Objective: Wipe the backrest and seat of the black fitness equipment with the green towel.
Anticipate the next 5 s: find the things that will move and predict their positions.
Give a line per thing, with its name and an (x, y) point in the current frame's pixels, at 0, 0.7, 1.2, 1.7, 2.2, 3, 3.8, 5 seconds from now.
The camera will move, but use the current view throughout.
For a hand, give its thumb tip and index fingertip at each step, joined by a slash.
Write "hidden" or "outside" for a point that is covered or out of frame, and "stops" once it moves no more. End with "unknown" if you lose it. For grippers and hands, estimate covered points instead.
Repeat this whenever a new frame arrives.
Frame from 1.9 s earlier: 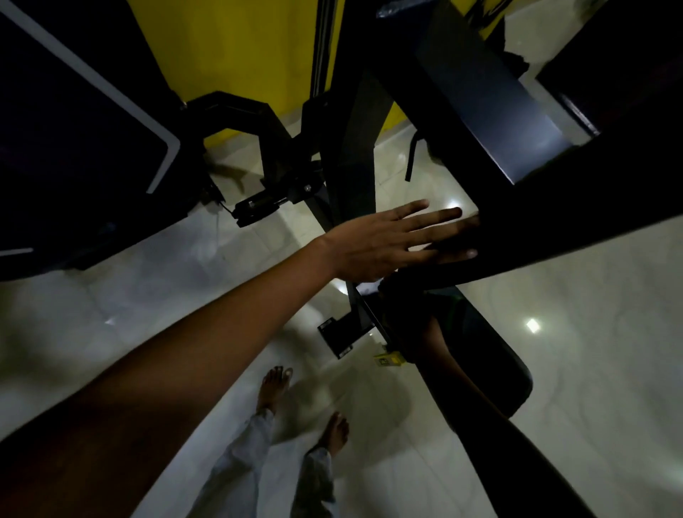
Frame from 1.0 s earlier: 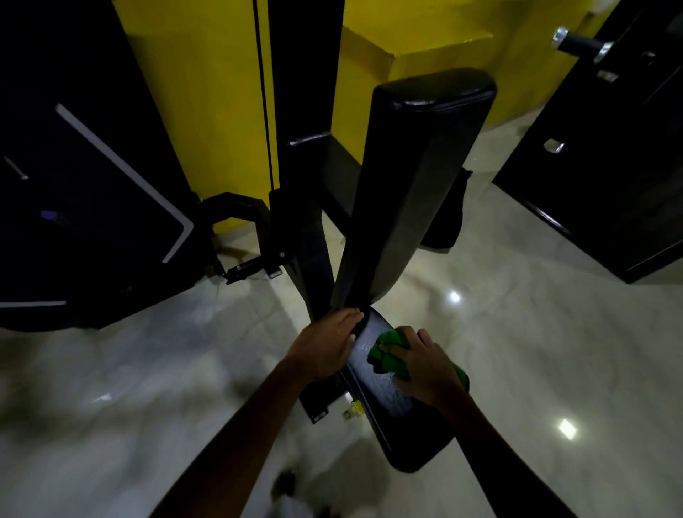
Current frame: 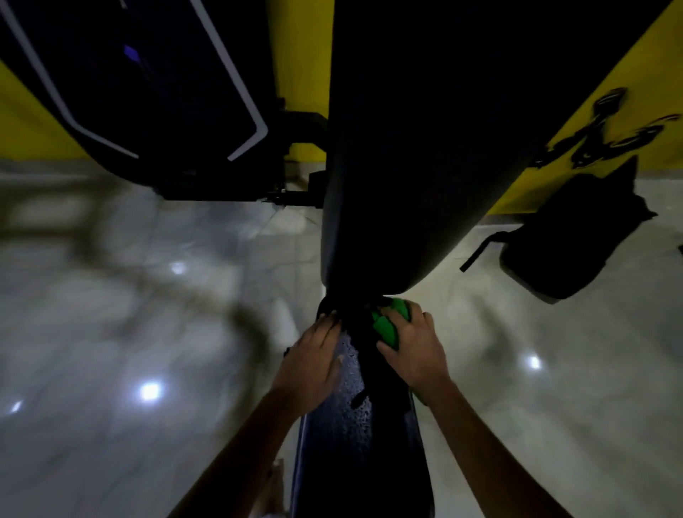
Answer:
green and black towel: (391, 325) (380, 324) (376, 325) (367, 320) (354, 394) (363, 426) (387, 422) (392, 447)
left hand: (343, 350)/(339, 319) (336, 354)/(329, 320) (334, 358)/(326, 325) (312, 369)/(311, 338) (319, 316)/(341, 300) (334, 332)/(352, 312) (339, 334)/(355, 310) (344, 378)/(355, 350)
right hand: (377, 339)/(383, 303) (360, 325)/(366, 293) (358, 320)/(363, 288) (344, 342)/(335, 307) (336, 422)/(312, 384) (343, 464)/(315, 420) (364, 451)/(349, 403) (368, 468)/(361, 422)

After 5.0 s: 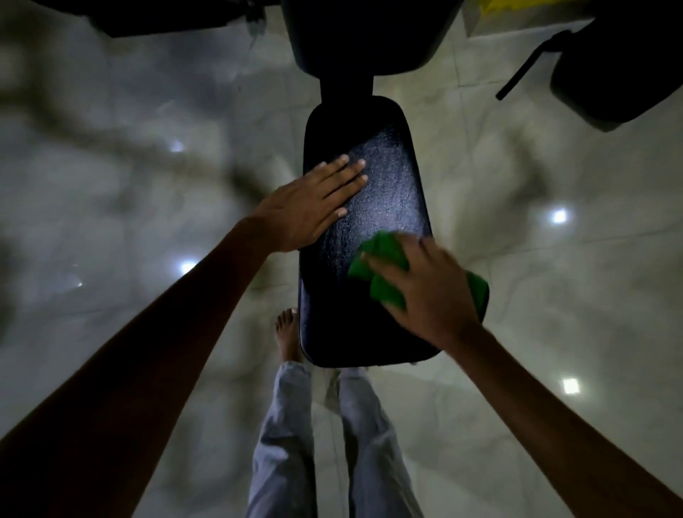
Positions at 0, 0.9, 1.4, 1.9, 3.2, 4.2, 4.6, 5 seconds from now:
green and black towel: (406, 276) (338, 332) (382, 331) (420, 164) (434, 145) (450, 233) (459, 282) (467, 339)
left hand: (345, 207)/(358, 175) (341, 213)/(358, 180) (340, 208)/(358, 176) (366, 159)/(369, 120) (368, 160)/(366, 121) (386, 204)/(409, 174) (399, 223)/(417, 188) (402, 263)/(428, 237)
right hand: (378, 297)/(369, 253) (315, 360)/(298, 340) (358, 359)/(335, 321) (407, 141)/(411, 119) (412, 117)/(425, 109) (437, 220)/(439, 219) (450, 262)/(451, 255) (460, 319)/(459, 314)

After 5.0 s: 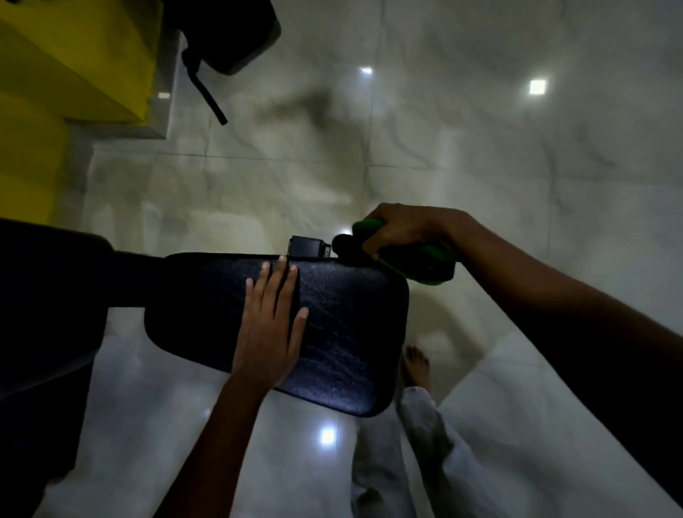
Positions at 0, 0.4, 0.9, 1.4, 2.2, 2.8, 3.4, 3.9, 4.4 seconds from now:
green and black towel: (395, 252) (443, 286) (423, 360) (413, 411) (403, 299) (267, 275) (249, 237) (206, 349) (269, 437)
left hand: (303, 300)/(289, 264) (338, 315)/(334, 274) (346, 319)/(357, 279) (349, 318)/(358, 278) (334, 320)/(318, 284) (258, 333)/(233, 313) (292, 327)/(264, 330) (329, 343)/(298, 361) (338, 349)/(341, 383)
right hand: (372, 255)/(370, 251) (414, 274)/(417, 274) (413, 334)/(417, 307) (404, 379)/(408, 364) (377, 292)/(381, 245) (254, 294)/(221, 261) (241, 268)/(200, 269) (219, 378)/(192, 408) (289, 441)/(290, 462)

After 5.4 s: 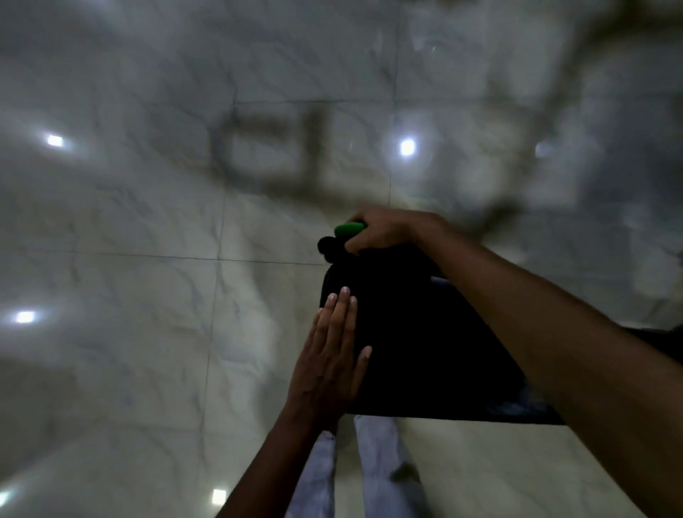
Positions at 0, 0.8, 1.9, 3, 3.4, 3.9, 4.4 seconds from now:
green and black towel: (363, 248) (464, 266) (569, 284) (549, 384) (600, 245) hidden hidden
left hand: (367, 342)/(349, 298) (394, 311)/(381, 269) (413, 320)/(426, 283) (448, 319)/(452, 292) (488, 135)/(517, 98) unknown
right hand: (346, 248)/(340, 239) (453, 273)/(454, 261) (560, 276)/(589, 273) (543, 367)/(583, 350) (628, 169)/(680, 177) unknown

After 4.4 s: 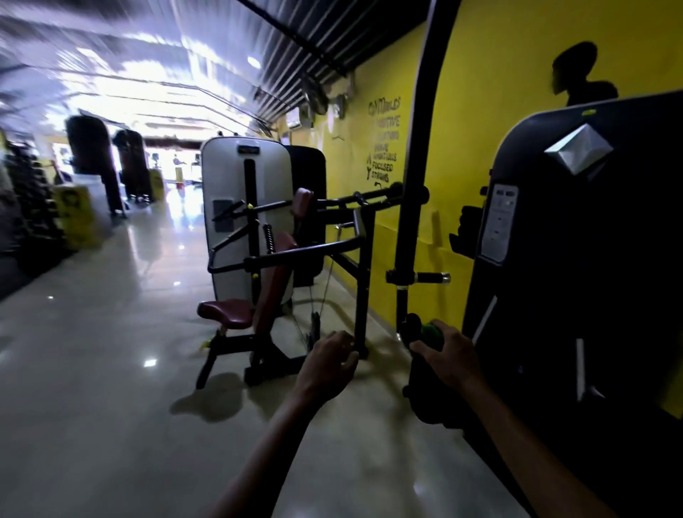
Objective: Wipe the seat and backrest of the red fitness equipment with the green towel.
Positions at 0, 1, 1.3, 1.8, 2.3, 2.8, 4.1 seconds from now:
green and black towel: (430, 368) (173, 291) (151, 276) (140, 245) (159, 224) (196, 220) (262, 229)
left hand: (356, 347)/(354, 339) (104, 288)/(110, 282) (95, 274)/(98, 269) (105, 246)/(105, 244) (124, 221)/(126, 219) (174, 220)/(178, 219) (257, 225)/(260, 225)
right hand: (411, 340)/(426, 322) (159, 277)/(166, 272) (133, 262)/(142, 258) (128, 237)/(136, 235) (153, 218)/(159, 216) (192, 211)/(199, 211) (263, 224)/(267, 225)

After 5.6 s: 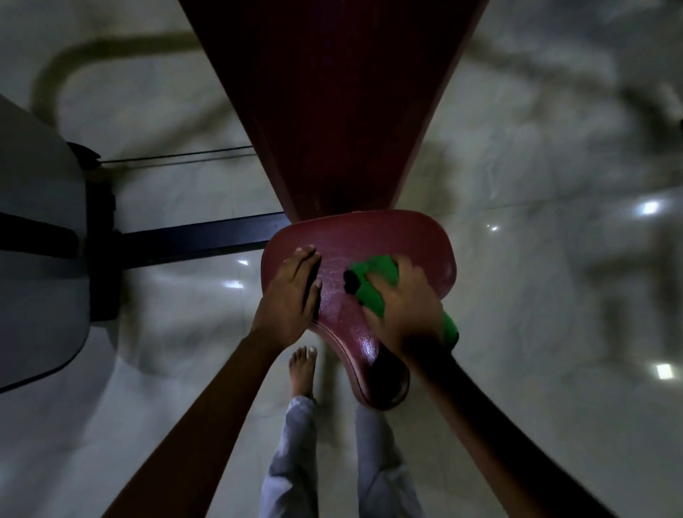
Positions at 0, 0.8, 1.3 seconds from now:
green and black towel: (386, 290) (401, 259) (426, 245)
left hand: (322, 278)/(316, 255) (330, 284)/(325, 257) (374, 315)/(357, 287)
right hand: (366, 302)/(371, 278) (380, 264)/(386, 233) (406, 246)/(413, 215)

